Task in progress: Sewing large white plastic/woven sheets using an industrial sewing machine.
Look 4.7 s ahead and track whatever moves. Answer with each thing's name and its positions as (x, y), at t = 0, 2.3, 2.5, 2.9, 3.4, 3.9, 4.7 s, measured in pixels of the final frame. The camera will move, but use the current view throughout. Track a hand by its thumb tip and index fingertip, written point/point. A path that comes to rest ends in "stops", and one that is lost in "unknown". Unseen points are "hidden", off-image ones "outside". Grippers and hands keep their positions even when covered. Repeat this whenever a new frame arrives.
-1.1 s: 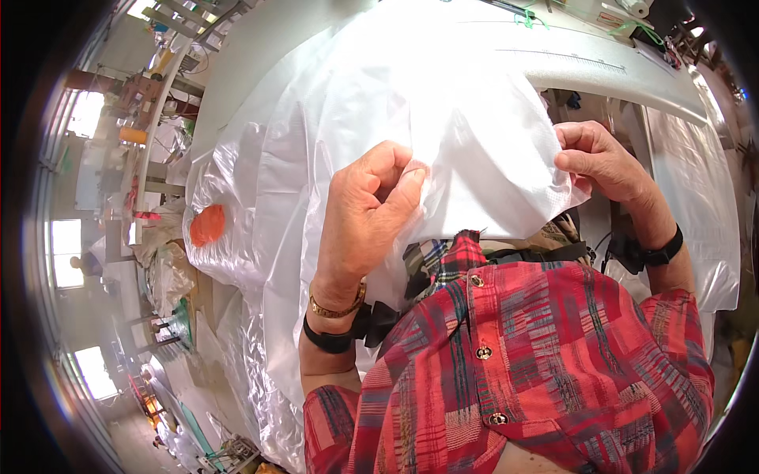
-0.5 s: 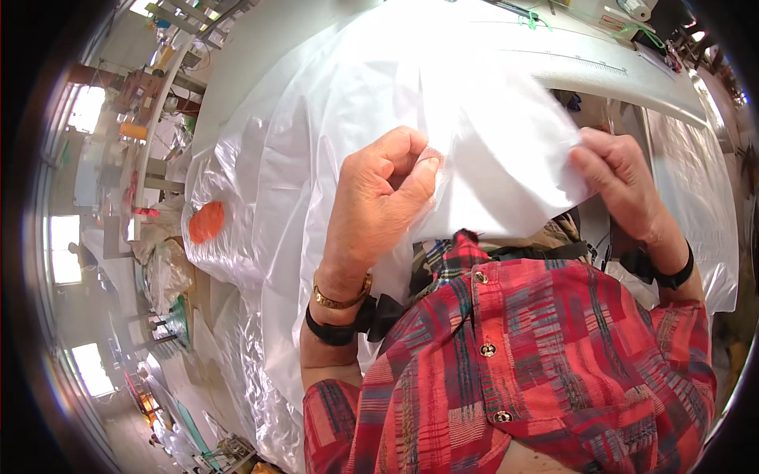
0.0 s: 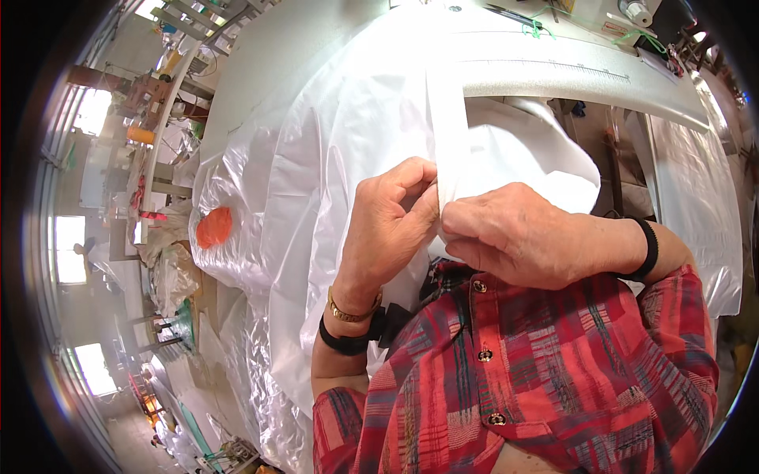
large white woven plastic sheet: (374, 136) (317, 188) (318, 191) (318, 178) (327, 165) (351, 151) (342, 114)
left hand: (439, 183)/(446, 187) (396, 205)/(384, 180) (403, 194)/(387, 178) (383, 187)/(378, 181) (381, 198)/(379, 183) (448, 208)/(457, 190) (433, 143)/(424, 148)
right hand: (456, 255)/(464, 237) (402, 140)/(402, 132) (411, 171)/(407, 155) (414, 116)/(420, 99) (424, 76)/(430, 56) (423, 44)/(429, 33) (430, 57)/(427, 36)

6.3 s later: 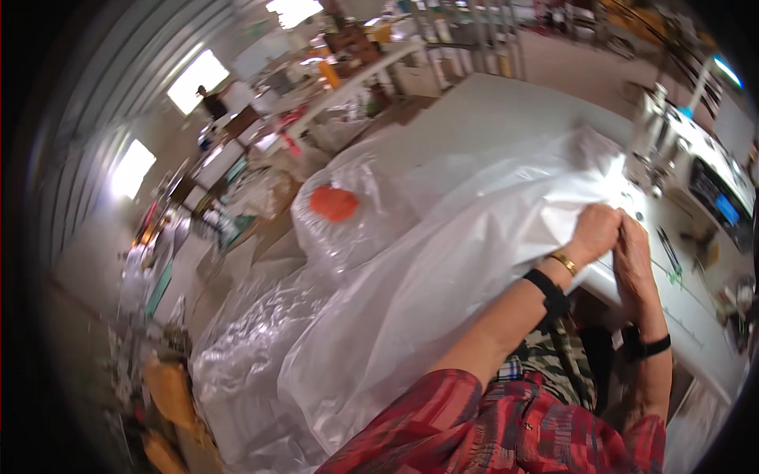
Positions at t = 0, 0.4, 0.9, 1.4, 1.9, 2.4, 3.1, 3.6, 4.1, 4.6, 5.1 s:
large white woven plastic sheet: (445, 273) (437, 290) (428, 289) (432, 284) (485, 275) (463, 289) (477, 265) (473, 276) (458, 266) (476, 286) (492, 279)
left hand: (613, 226)/(614, 225) (610, 221)/(610, 223) (610, 220)/(611, 221) (615, 236)/(613, 229) (444, 359)/(443, 347) (224, 304)/(208, 292) (466, 207)/(458, 186) (474, 206)/(457, 180) (468, 335)/(459, 322) (349, 339)/(380, 330) (409, 335)/(408, 332)
right hand: (616, 232)/(615, 215) (620, 229)/(618, 208) (621, 231)/(619, 207) (615, 233)/(618, 209) (617, 239)/(618, 217) (602, 278)/(609, 261) (532, 315)/(523, 314) (599, 347)/(610, 353) (514, 329)/(523, 327) (504, 334)/(498, 320) (473, 393)/(468, 378)

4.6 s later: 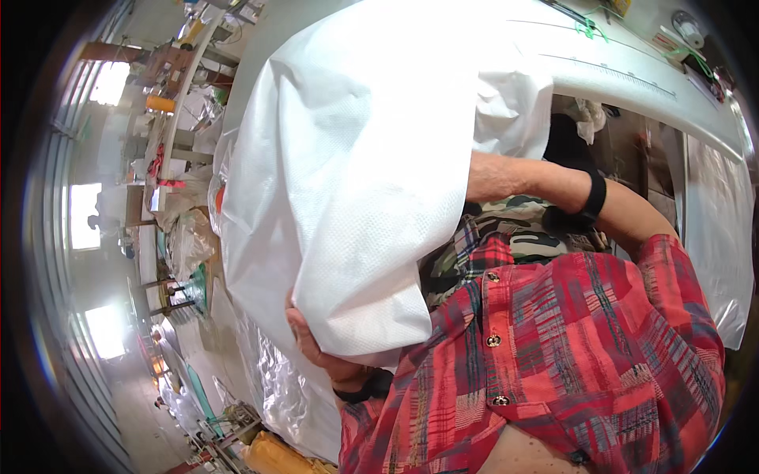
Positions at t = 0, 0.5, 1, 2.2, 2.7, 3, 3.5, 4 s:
large white woven plastic sheet: (362, 166) (370, 147) (375, 149) (370, 107) (383, 142) (375, 171) (367, 178) (378, 173)
left hand: (282, 310)/(305, 280) (338, 263)/(335, 260) (433, 249)/(424, 237) (290, 177)/(307, 166) (426, 246)/(432, 242) (437, 249)/(441, 245) (442, 249)/(451, 238) (437, 220)/(442, 229)
right hand: (433, 193)/(418, 183) (431, 283)/(422, 267) (417, 299)/(415, 288) (475, 53)/(460, 63) (478, 285)/(489, 272) (473, 268)/(488, 252) (464, 290)/(471, 273) (496, 224)/(497, 213)

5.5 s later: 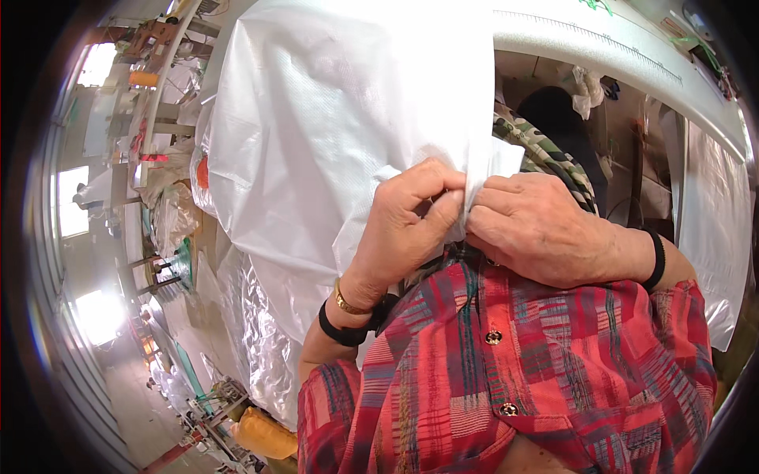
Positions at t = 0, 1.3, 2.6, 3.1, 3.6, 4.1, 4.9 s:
large white woven plastic sheet: (344, 124) (325, 117) (328, 103) (342, 77) (369, 50) (338, 24) (326, 47)
left hand: (459, 194)/(461, 192) (410, 184)/(409, 175) (383, 160)/(383, 148) (411, 177)/(415, 153) (489, 162)/(477, 162) (472, 50)/(457, 51) (489, 58)/(478, 18)
right hand: (483, 243)/(491, 229) (441, 114)/(440, 102) (440, 67)/(441, 54) (453, 16)/outside outside outside outside

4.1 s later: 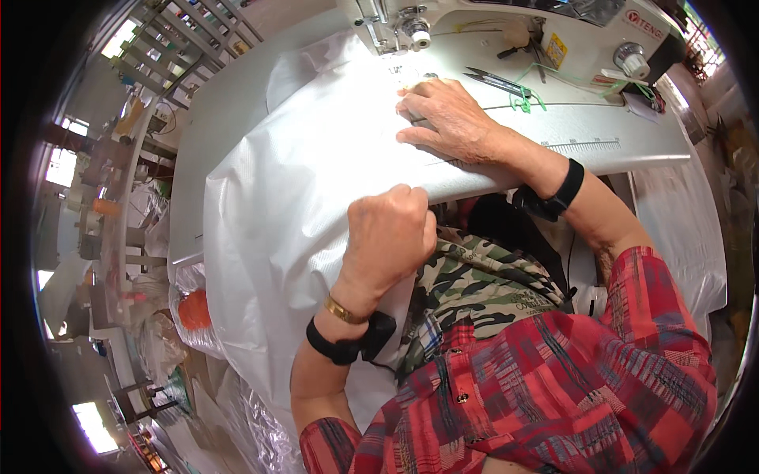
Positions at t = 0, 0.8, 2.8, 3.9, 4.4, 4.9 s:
large white woven plastic sheet: (302, 201) (293, 216) (331, 224) (327, 206) (322, 207) (331, 219)
left hand: (422, 211)/(410, 216) (439, 222)/(423, 188) (411, 270)/(411, 262) (394, 246)/(389, 243) (394, 229)/(391, 237) (420, 238)/(416, 246)
right hand: (405, 140)/(409, 114) (416, 114)/(409, 95) (515, 170)/(526, 179) (433, 267)/(432, 255) (436, 204)/(433, 219) (428, 290)/(441, 279)

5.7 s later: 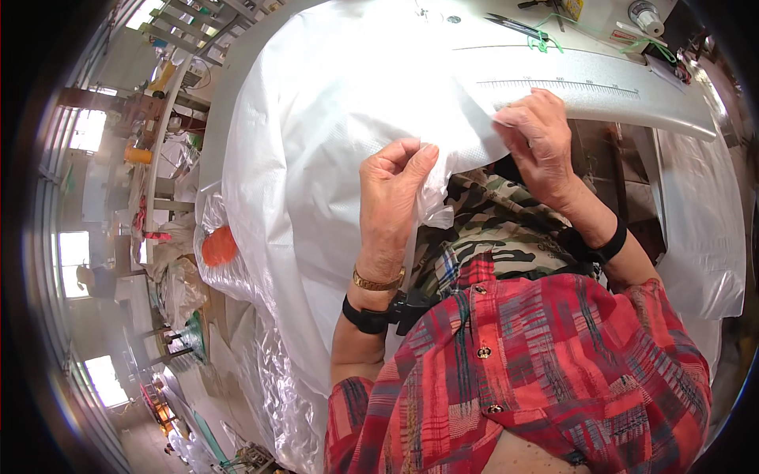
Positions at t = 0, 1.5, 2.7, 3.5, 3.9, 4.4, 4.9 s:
large white woven plastic sheet: (344, 136) (337, 122) (321, 189) (321, 162) (330, 129) (327, 127) (332, 133)
left hand: (433, 148)/(439, 151) (419, 144)/(411, 151) (428, 161)/(408, 123) (425, 145)/(417, 128) (411, 124)/(408, 117) (440, 141)/(439, 126) (470, 157)/(464, 154)
right hand: (501, 131)/(499, 120) (343, 237)/(334, 233) (431, 151)/(424, 142) (421, 88)/(417, 77) (431, 127)/(421, 94) (390, 189)/(375, 175) (440, 66)/(434, 52)

